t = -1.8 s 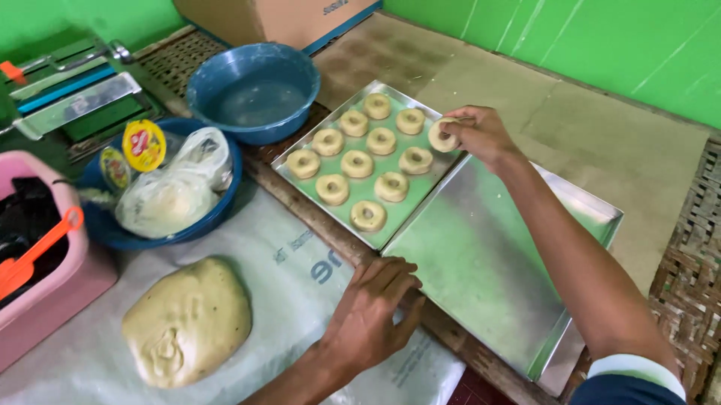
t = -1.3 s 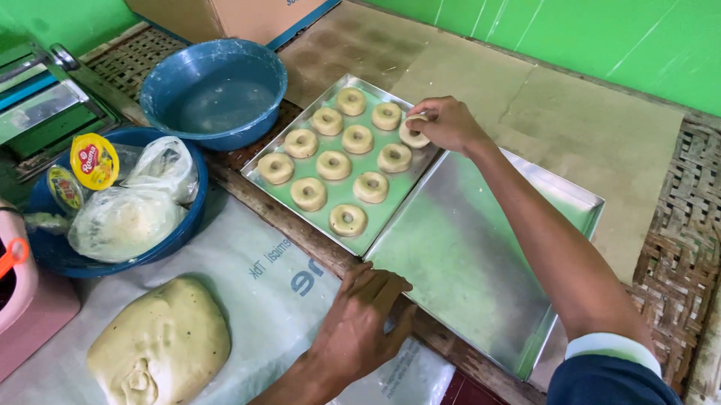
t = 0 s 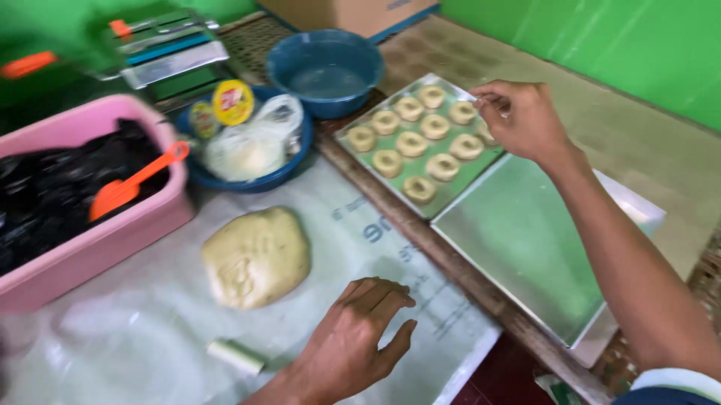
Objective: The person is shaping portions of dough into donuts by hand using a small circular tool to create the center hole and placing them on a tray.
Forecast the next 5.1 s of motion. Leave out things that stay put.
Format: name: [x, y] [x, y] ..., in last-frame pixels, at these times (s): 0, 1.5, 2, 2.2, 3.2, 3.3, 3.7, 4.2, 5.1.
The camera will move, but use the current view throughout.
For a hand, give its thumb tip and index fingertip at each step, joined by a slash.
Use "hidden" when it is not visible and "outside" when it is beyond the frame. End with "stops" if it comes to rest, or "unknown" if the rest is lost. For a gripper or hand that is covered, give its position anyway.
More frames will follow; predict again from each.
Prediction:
left hand: [409, 328]/[412, 307] outside outside outside outside outside outside outside outside
right hand: [483, 106]/[477, 93] outside outside outside/[34, 396] outside outside outside outside outside

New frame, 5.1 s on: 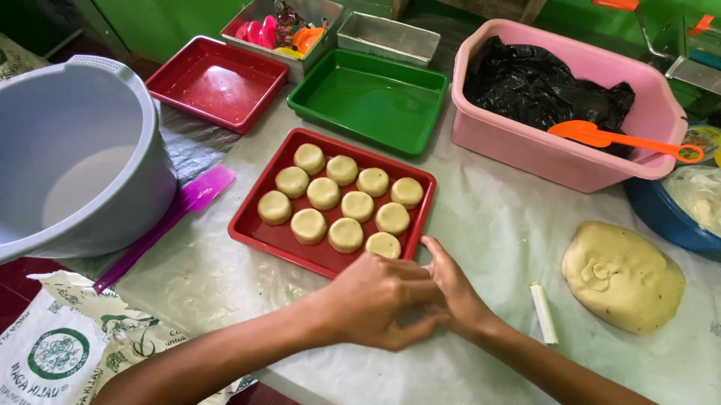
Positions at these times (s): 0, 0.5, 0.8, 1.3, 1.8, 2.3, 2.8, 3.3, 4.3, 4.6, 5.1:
red tray of dough rounds: [335, 206] [312, 186] stops
dough round shaped into a donut: [383, 246] [383, 246] [383, 246] [337, 235] [362, 242] [390, 251] [581, 248] [577, 273] [568, 300] [548, 288] [535, 282]
small white tube hole cutter: [543, 313] [543, 313] [543, 313] [543, 313] [543, 313] [543, 313] [543, 313] [544, 302] [548, 281] [546, 270] [544, 264]
left hand: [429, 316]/[431, 307] [458, 342]/[431, 338] [452, 291]/[437, 290] [448, 277]/[427, 278] [453, 276]/[431, 277] [452, 277]/[427, 278] [452, 220]/[469, 228] [510, 263]/[506, 243] [510, 304]/[527, 267] [513, 301]/[516, 254] [505, 299]/[501, 249]
right hand: [421, 246]/[391, 257] [427, 209]/[417, 196] [397, 188]/[389, 172] [355, 242]/[341, 212] [357, 247]/[352, 223] [368, 246]/[362, 231] [515, 228]/[511, 194] [494, 282]/[512, 227] [555, 267]/[553, 250] [564, 258]/[562, 242] [555, 262]/[562, 242]

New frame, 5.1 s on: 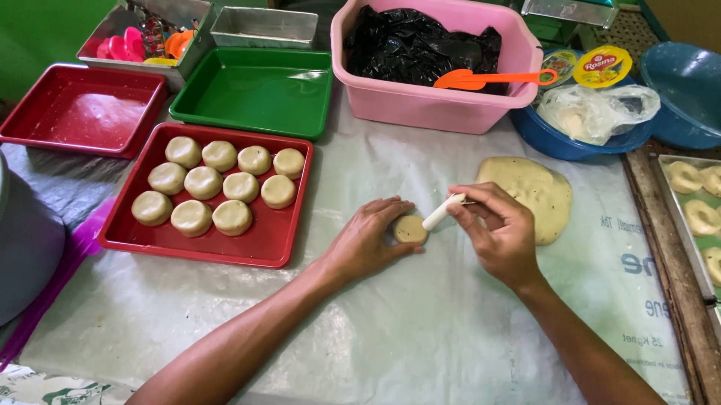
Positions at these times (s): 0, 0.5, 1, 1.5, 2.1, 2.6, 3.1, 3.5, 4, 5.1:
small white tube hole cutter: [443, 211] [416, 215] [420, 217] [423, 221] stops
left hand: [421, 253]/[411, 209] [417, 257]/[411, 215] [417, 256]/[412, 216] [418, 236]/[416, 212] [415, 229]/[413, 222] [415, 231]/[414, 221] [415, 234]/[418, 222] [420, 235]/[422, 222] [417, 258]/[425, 206] [418, 258]/[424, 206]
right hand: [447, 206]/[450, 187] [416, 212]/[412, 194] [419, 214]/[415, 197] [420, 217]/[413, 204] [419, 217]/[418, 209] [418, 219]/[418, 212] [417, 220]/[419, 214] [418, 221]/[420, 215] [415, 223]/[412, 216] [411, 222]/[418, 216]

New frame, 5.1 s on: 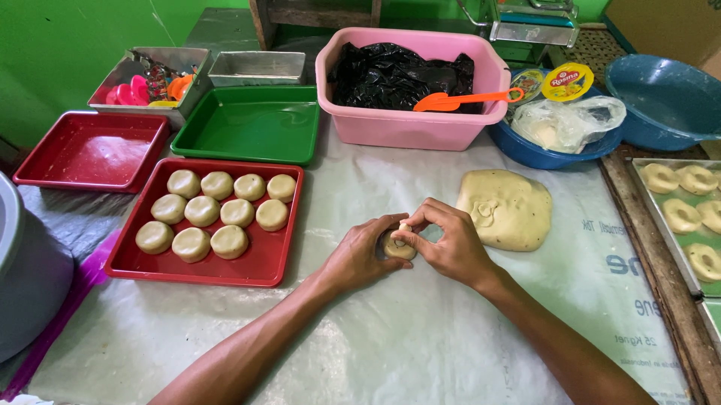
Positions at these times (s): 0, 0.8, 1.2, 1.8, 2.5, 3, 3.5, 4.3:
small white tube hole cutter: [402, 233] [403, 233] [402, 233] [403, 233] [441, 247] hidden hidden hidden
left hand: [406, 269]/[409, 219] [408, 270]/[410, 222] [408, 266]/[403, 228] [411, 265]/[406, 226] [398, 247]/[399, 228] [398, 256]/[394, 223] [407, 272]/[388, 229] [410, 278]/[386, 233]
right hand: [396, 235]/[402, 228] [397, 233]/[402, 227] [399, 232]/[395, 223] [400, 233]/[396, 224] [437, 226]/[435, 226] [421, 247]/[411, 231] [419, 252]/[397, 232] [418, 251]/[394, 230]

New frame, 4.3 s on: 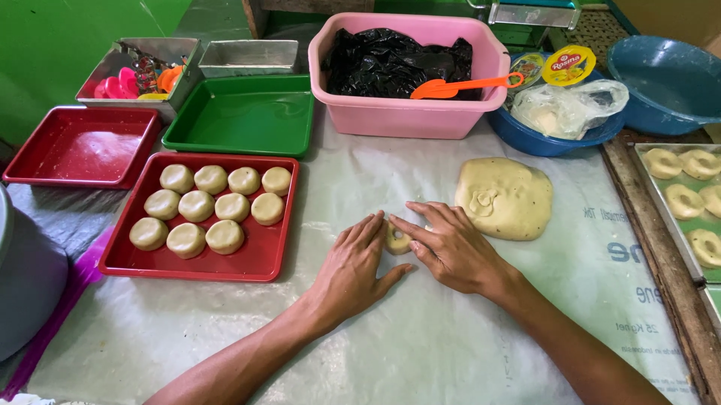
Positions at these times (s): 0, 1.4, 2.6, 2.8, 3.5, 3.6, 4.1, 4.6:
dough round shaped into a donut: [397, 237] [398, 237] [402, 242] [398, 238] [404, 233] [405, 235] [410, 226] [491, 213]
left hand: [409, 269]/[384, 224] [421, 293]/[411, 233] [421, 299]/[392, 234] [417, 284]/[380, 227] [392, 241]/[387, 216] [389, 239]/[385, 214] [396, 232]/[390, 222] [465, 233]/[450, 222]
right hand: [417, 242]/[393, 221] [426, 240]/[405, 220] [416, 243]/[395, 216] [403, 237]/[401, 211] [395, 246]/[388, 224] [398, 248]/[391, 225] [405, 227]/[401, 209] [478, 205]/[468, 191]

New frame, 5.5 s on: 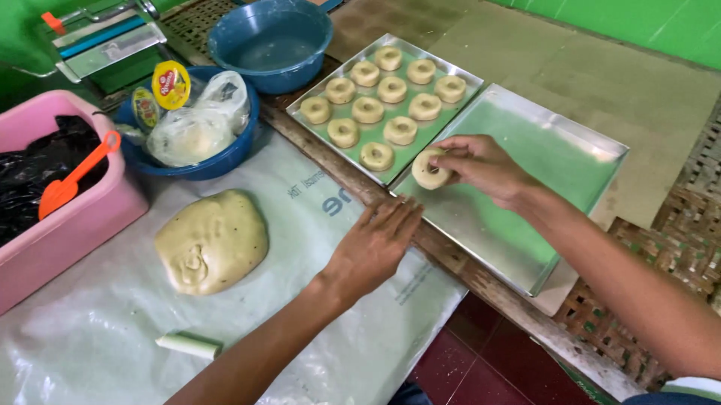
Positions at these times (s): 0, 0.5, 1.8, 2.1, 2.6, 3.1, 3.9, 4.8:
dough round shaped into a donut: [431, 168] [418, 186] hidden [349, 245] hidden hidden hidden hidden
left hand: [403, 233]/[422, 213] [398, 240]/[406, 202] [301, 349]/[303, 326] outside/[180, 400] outside/[144, 396] [156, 401]/[168, 369] [158, 402]/[173, 392] outside/[103, 392]
right hand: [435, 161]/[430, 150] [415, 180]/[411, 170] [340, 204]/[331, 190] [181, 300]/[171, 291] outside outside outside outside

